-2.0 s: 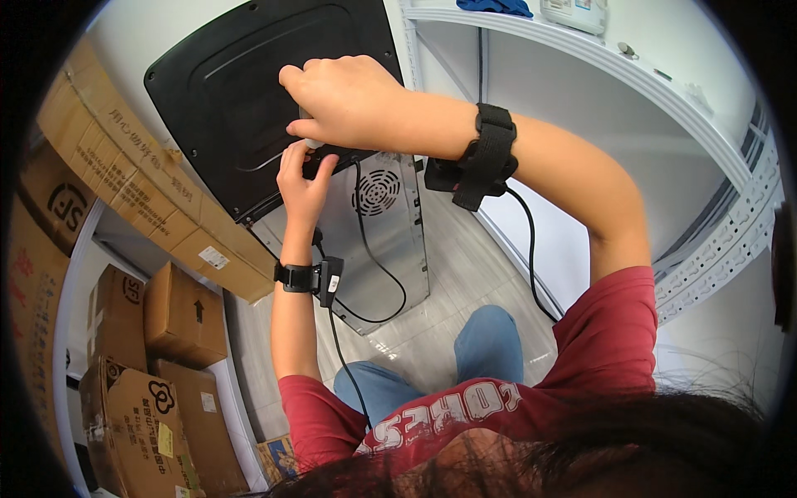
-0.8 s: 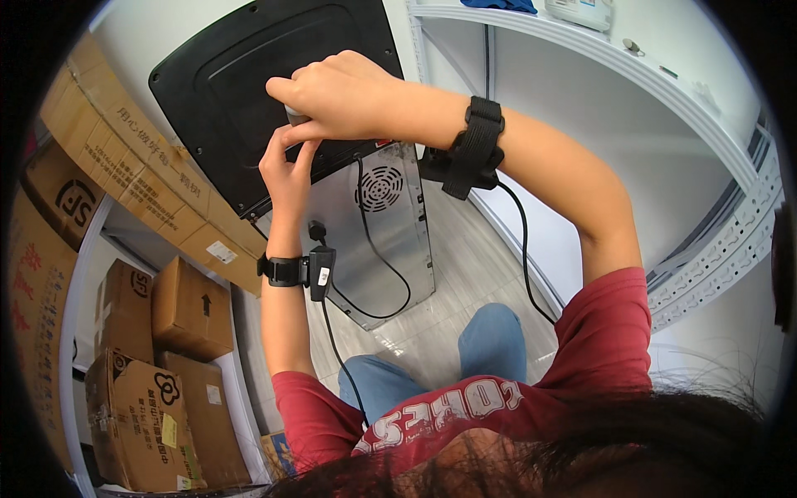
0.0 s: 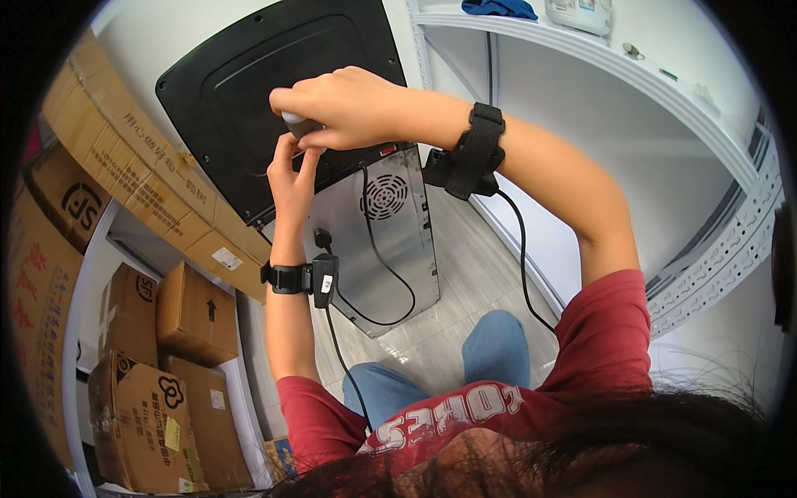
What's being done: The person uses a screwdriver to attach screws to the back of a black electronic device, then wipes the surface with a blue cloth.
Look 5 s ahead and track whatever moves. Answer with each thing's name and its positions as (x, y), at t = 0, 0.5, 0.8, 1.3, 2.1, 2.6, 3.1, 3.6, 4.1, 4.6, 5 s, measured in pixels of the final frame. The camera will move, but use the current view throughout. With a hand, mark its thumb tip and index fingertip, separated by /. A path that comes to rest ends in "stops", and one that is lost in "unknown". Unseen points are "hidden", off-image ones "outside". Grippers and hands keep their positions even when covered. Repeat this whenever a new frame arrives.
gray and white handled screwdriver: (300, 127) (307, 131) (313, 114) (317, 114) (312, 126) (311, 130) (314, 129) (313, 129) (314, 134) stops
small silver screw: hidden hidden hidden (333, 160) (312, 165) (309, 163) stops
left hand: (320, 142)/(310, 134) (323, 156)/(306, 139) (316, 172)/(309, 152) (319, 171)/(311, 151) (318, 168)/(305, 170) (310, 166)/(307, 166) (307, 166)/(305, 164) unknown
right hand: (305, 142)/(294, 111) (308, 140)/(295, 106) (293, 123)/(322, 81) (291, 119)/(319, 80) (298, 128)/(328, 90) (302, 132)/(328, 92) (307, 130)/(330, 91) (308, 131)/(328, 91) (311, 139)/(327, 98) (313, 150)/(323, 107) (309, 146)/(331, 102)

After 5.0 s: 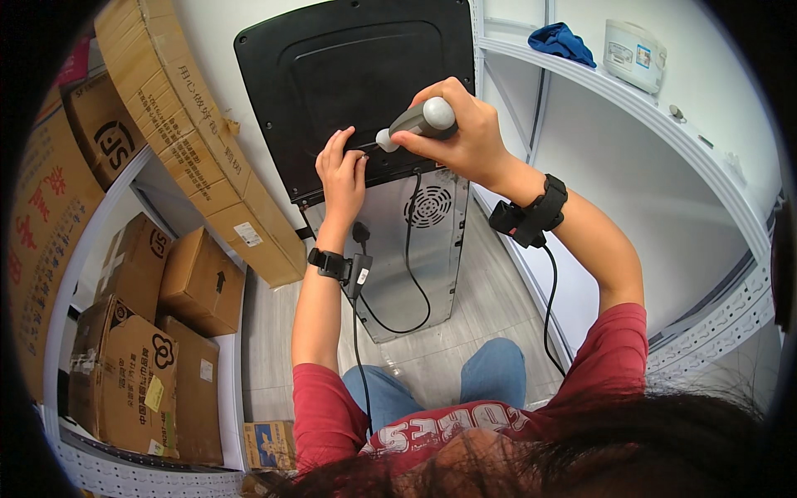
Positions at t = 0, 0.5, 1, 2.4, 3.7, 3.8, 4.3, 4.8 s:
gray and white handled screwdriver: (397, 133) (394, 125) (403, 140) (400, 158) (395, 147) (394, 145) (397, 137) (399, 128)
left hand: (364, 158)/(362, 155) (363, 158)/(361, 155) (375, 167)/(369, 149) (400, 172)/(392, 153) (399, 159)/(391, 135) (396, 159)/(389, 135) (400, 147)/(398, 131) (399, 142)/(394, 134)
right hand: (391, 139)/(422, 104) (388, 122)/(428, 95) (402, 146)/(424, 110) (403, 173)/(371, 152) (411, 154)/(388, 122) (403, 161)/(393, 125) (393, 149)/(406, 125) (394, 139)/(406, 108)

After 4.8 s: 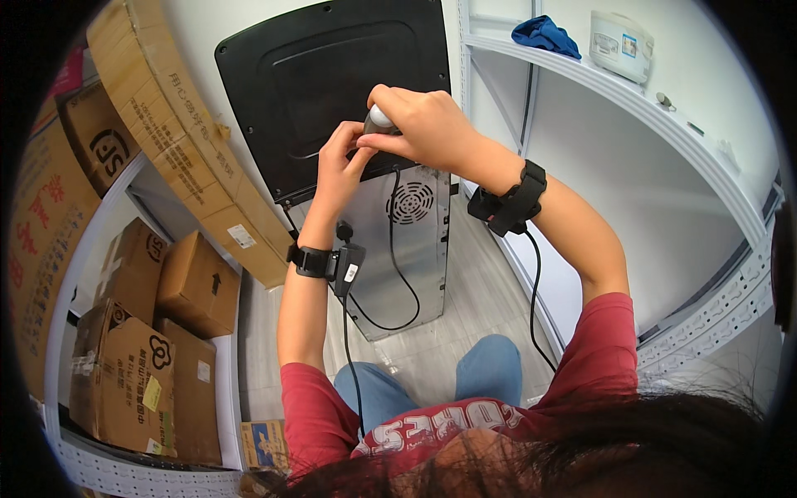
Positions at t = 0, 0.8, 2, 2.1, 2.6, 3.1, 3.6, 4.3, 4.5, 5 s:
gray and white handled screwdriver: (374, 127) (364, 133) (394, 141) (400, 128) (404, 139) (458, 117) (619, 67) (672, 133) (671, 132) (670, 115)
small silver screw: hidden hidden hidden hidden hidden hidden (643, 91) (643, 91) (642, 98) (642, 60)
left hand: (375, 141)/(371, 133) (368, 149)/(363, 131) (355, 178)/(361, 160) (358, 178)/(362, 160) (357, 184)/(363, 165) (443, 148)/(435, 104) (600, 70)/(612, 53) (625, 108)/(626, 104) (633, 118)/(636, 119) (631, 80)/(633, 82)
right hand: (367, 138)/(377, 107) (363, 150)/(360, 116) (389, 143)/(422, 120) (395, 133)/(429, 110) (401, 144)/(431, 121) (469, 154)/(472, 128) (626, 89)/(632, 70) (677, 153)/(681, 145) (678, 152)/(680, 143) (682, 135)/(680, 125)

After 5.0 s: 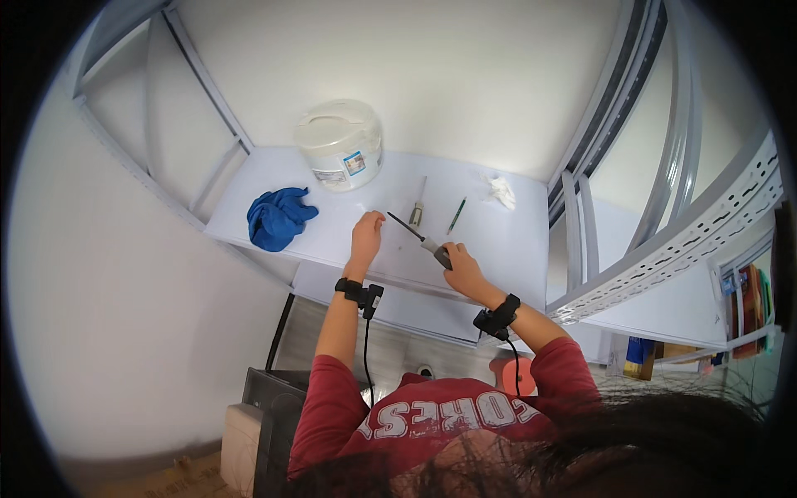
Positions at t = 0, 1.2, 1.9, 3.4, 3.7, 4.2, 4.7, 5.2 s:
gray and white handled screwdriver: (431, 247) (402, 405) (362, 450) (313, 471) (308, 475) (303, 481) (300, 492) (299, 483)
small silver screw: (384, 219) (350, 434) (309, 472) (271, 476) (269, 473) (268, 473) hidden hidden
left hand: (378, 220)/(381, 218) (334, 413)/(337, 410) (299, 458)/(290, 450) (266, 458)/(256, 454) (264, 456)/(255, 454) (267, 457)/(255, 453) (282, 459)/(266, 452) (285, 458)/(267, 453)
right hand: (449, 269)/(443, 249) (432, 407)/(414, 394) (387, 453)/(372, 440) (339, 480)/(325, 467) (337, 481)/(324, 471) (324, 486)/(317, 473) outside/(312, 486) (327, 491)/(318, 481)

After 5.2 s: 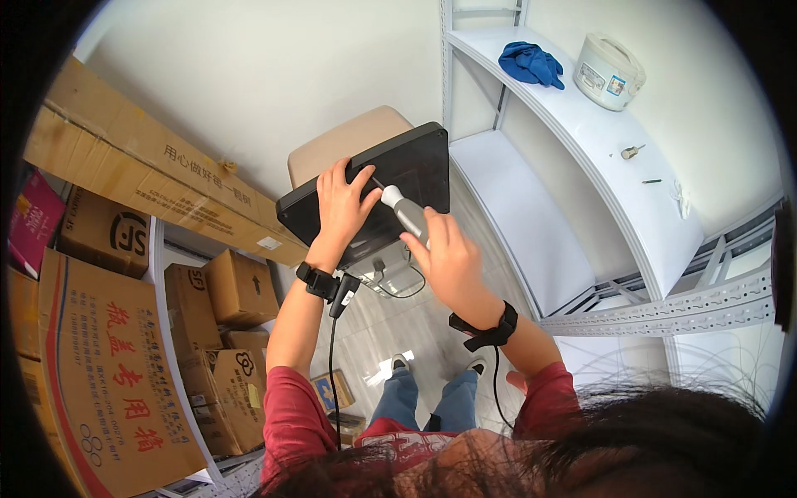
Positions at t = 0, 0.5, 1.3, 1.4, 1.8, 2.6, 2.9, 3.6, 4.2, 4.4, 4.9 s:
gray and white handled screwdriver: (395, 199) (401, 200) (401, 200) (406, 199) (408, 210) (469, 192) (573, 204) (633, 199) (630, 175) (624, 176) (578, 258)
small silver screw: (610, 156) (610, 156) (610, 156) (610, 156) (610, 156) (610, 156) (610, 156) (607, 153) (605, 129) (584, 125) (508, 224)
left hand: (377, 190)/(370, 167) (357, 175)/(348, 154) (351, 167)/(347, 160) (352, 168)/(348, 161) (352, 167)/(348, 158) (367, 170)/(367, 156) (520, 181)/(521, 176) (600, 160)/(602, 157) (596, 128)/(600, 128) (574, 127)/(577, 125) (500, 223)/(495, 218)
right hand: (404, 243)/(425, 212) (419, 233)/(436, 211) (419, 233)/(439, 206) (421, 230)/(442, 203) (419, 244)/(432, 225) (476, 232)/(492, 204) (573, 242)/(587, 225) (630, 222)/(640, 216) (631, 203)/(642, 192) (630, 210)/(639, 193) (597, 289)/(602, 260)

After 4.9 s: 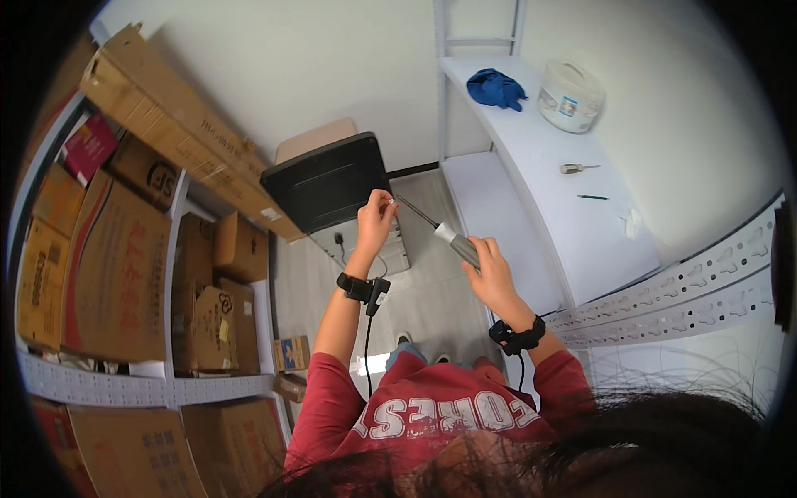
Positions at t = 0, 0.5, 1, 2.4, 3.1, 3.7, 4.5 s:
gray and white handled screwdriver: (446, 233) (406, 249) (411, 255) (405, 242) (399, 218) (412, 227) (409, 230)
small silver screw: (391, 200) (352, 222) (356, 228) (376, 227) (382, 218) stops
left hand: (393, 202)/(388, 198) (354, 224)/(349, 220) (357, 229)/(355, 223) (374, 229)/(376, 224) (371, 224)/(370, 211) (394, 215)/(394, 201) (394, 211)/(394, 200)
right hand: (466, 264)/(471, 239) (431, 276)/(432, 250) (437, 279)/(437, 254) (424, 258)/(427, 244) (413, 238)/(417, 223) (423, 242)/(424, 233) (419, 243)/(420, 236)

